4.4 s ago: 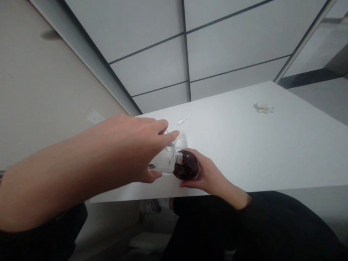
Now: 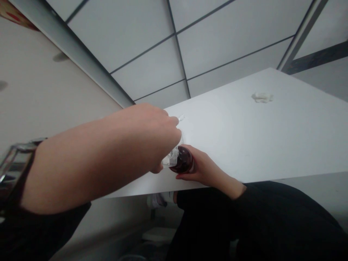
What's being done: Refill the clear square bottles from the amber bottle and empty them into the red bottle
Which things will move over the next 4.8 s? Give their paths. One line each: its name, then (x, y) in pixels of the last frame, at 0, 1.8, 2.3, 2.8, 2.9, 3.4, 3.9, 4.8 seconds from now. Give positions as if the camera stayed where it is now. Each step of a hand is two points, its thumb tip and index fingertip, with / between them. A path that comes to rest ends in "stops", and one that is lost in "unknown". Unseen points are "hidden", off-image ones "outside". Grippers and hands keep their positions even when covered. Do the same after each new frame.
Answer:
clear square glass bottle: hidden (174, 154) (177, 155) (179, 156) (179, 156) (165, 151) (160, 151) (180, 157)

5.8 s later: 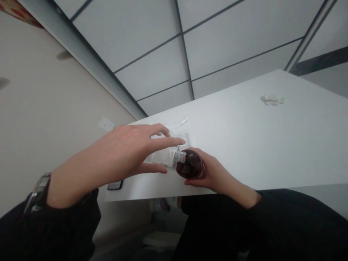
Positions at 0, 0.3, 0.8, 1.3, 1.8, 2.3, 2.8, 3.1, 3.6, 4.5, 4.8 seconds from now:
clear square glass bottle: (163, 156) (160, 156) (151, 145) (164, 145) stops
crumpled white tissue: (272, 100) (272, 100) (272, 100) (272, 100) (272, 100) (272, 100) (272, 100) (259, 104) (238, 110) (220, 170) (258, 121)
left hand: (164, 164)/(182, 144) (159, 164)/(174, 144) (154, 154)/(152, 133) (162, 150)/(158, 136) (152, 140)/(149, 132) (147, 136)/(144, 150) (140, 136)/(139, 150) (144, 137)/(139, 150) (147, 137)/(142, 150) stops
right hand: (181, 184)/(180, 153) (181, 184)/(180, 153) (182, 183)/(185, 151) (211, 149)/(209, 150) (215, 140)/(230, 158) (231, 150)/(236, 151) (222, 116)/(223, 114) (251, 106)/(247, 104) (241, 117)/(231, 110) (233, 174)/(221, 169) (261, 125)/(255, 125)

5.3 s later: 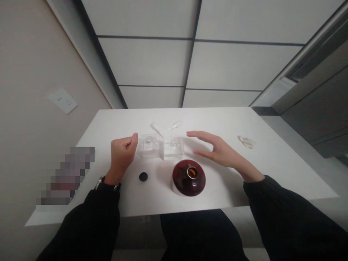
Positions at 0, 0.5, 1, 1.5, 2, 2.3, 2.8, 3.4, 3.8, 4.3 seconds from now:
clear square glass bottle: (174, 147) (174, 148) (202, 151) (244, 168) (227, 170) (225, 171) (226, 167) (230, 167) stops
left hand: (137, 135)/(125, 151) (138, 136)/(126, 151) (138, 135)/(126, 151) (182, 201)/(182, 155) (192, 196)/(200, 160) (192, 195)/(203, 149) (191, 197)/(202, 146) (193, 194)/(202, 147) stops
right hand: (195, 151)/(189, 135) (176, 160)/(175, 139) (201, 161)/(203, 142) (237, 185)/(250, 147) (228, 187)/(231, 146) (225, 190)/(226, 144) (225, 185)/(220, 144) (224, 180)/(216, 148) (225, 181)/(217, 147) (225, 182)/(216, 147)

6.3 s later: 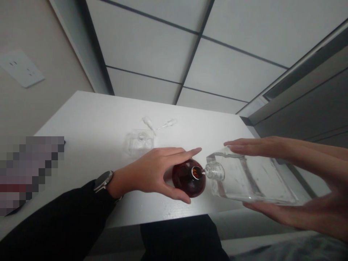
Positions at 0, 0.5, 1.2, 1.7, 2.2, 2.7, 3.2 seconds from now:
right hand: (239, 194)/(228, 151) (242, 188)/(227, 149) (246, 189)/(229, 150) (246, 185)/(225, 149) (240, 187)/(221, 151) (238, 189)/(217, 151) (237, 190)/(211, 150)

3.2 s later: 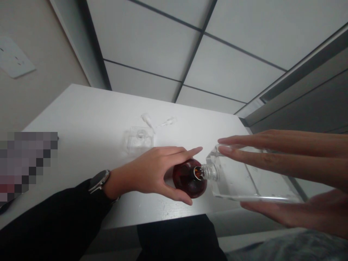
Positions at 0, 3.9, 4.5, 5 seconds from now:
left hand: (195, 208)/(205, 153) (196, 208)/(199, 164) (195, 209)/(196, 166) (196, 210)/(195, 172)

